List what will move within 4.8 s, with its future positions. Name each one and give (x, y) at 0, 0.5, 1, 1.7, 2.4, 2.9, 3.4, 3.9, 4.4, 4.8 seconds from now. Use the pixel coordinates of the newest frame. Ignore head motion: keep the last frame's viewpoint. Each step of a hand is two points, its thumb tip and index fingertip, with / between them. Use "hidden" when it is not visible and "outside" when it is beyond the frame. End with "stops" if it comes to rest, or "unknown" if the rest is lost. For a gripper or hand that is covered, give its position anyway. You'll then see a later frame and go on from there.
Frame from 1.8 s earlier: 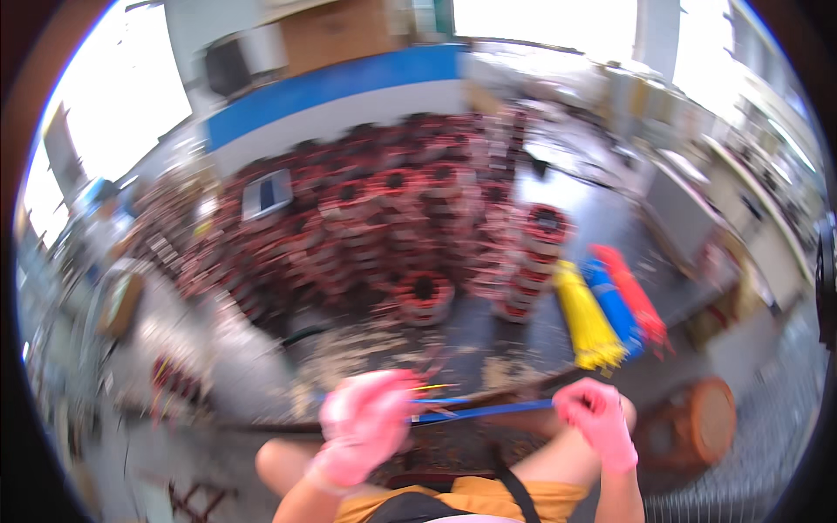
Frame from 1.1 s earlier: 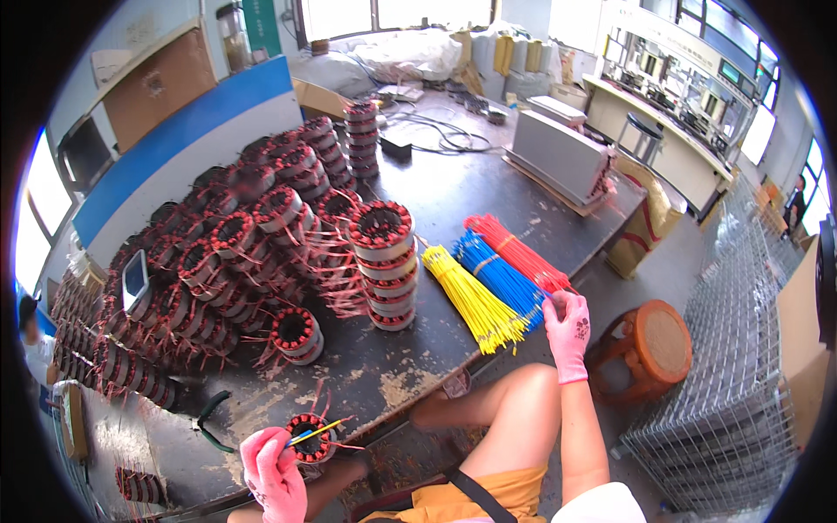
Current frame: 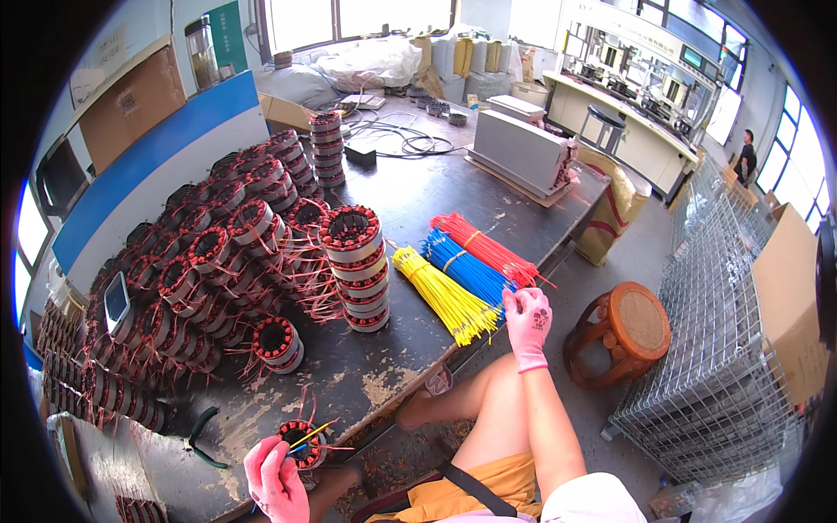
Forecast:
left hand: (285, 461)/(282, 447) (290, 454)/(284, 443) (282, 441)/(279, 426) (308, 421)/(299, 408) (321, 427)/(318, 419) (324, 427)/(320, 419) (332, 428)/(325, 421) stops
right hand: (504, 293)/(514, 304) (542, 300)/(536, 282) (463, 341)/(469, 320) (322, 417)/(322, 415) (331, 415)/(325, 410) (326, 407)/(322, 403) (334, 415)/(328, 395) (338, 416)/(347, 427) (332, 416)/(341, 415) (346, 422)/(337, 410)

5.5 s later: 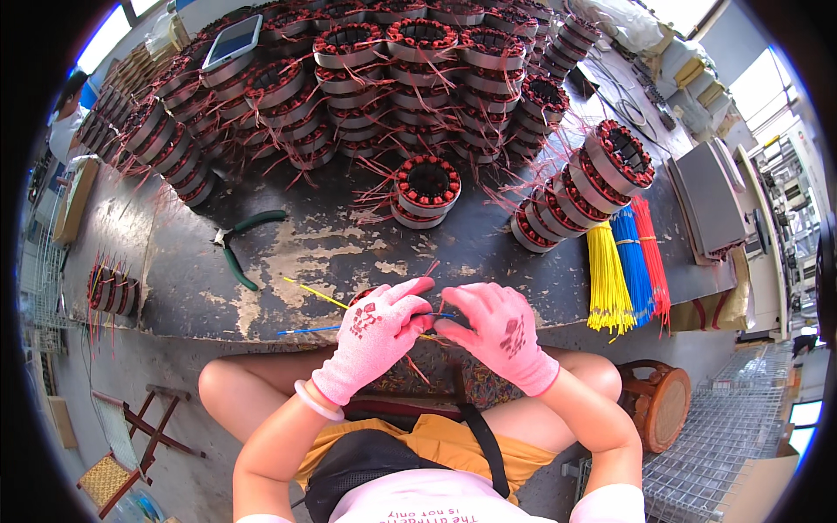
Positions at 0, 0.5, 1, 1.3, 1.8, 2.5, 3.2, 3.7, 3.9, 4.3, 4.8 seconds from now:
blue lead wire: (351, 326) (348, 325) (348, 325) (346, 325) (347, 325) (343, 325) (354, 314) (355, 311) (358, 311) (347, 315) (333, 321)
red lead wire: hidden hidden hidden hidden hidden hidden hidden (650, 272) (671, 294) (412, 348) (350, 326)
left hand: (421, 320)/(423, 308) (421, 320)/(423, 310) (412, 328)/(419, 316) (414, 327)/(419, 314) (414, 327)/(420, 315) (419, 326)/(422, 312) (380, 301)/(394, 284) (371, 295)/(382, 280) (372, 295)/(383, 278) (471, 354)/(507, 355) (391, 295)/(398, 279)
right hand: (443, 316)/(449, 298) (444, 317)/(444, 308) (455, 339)/(470, 327) (441, 323)/(441, 305) (439, 330)/(447, 316) (441, 331)/(432, 313) (482, 309)/(480, 286) (649, 326)/(650, 332) (674, 343)/(671, 344) (515, 375)/(531, 357) (414, 296)/(411, 295)

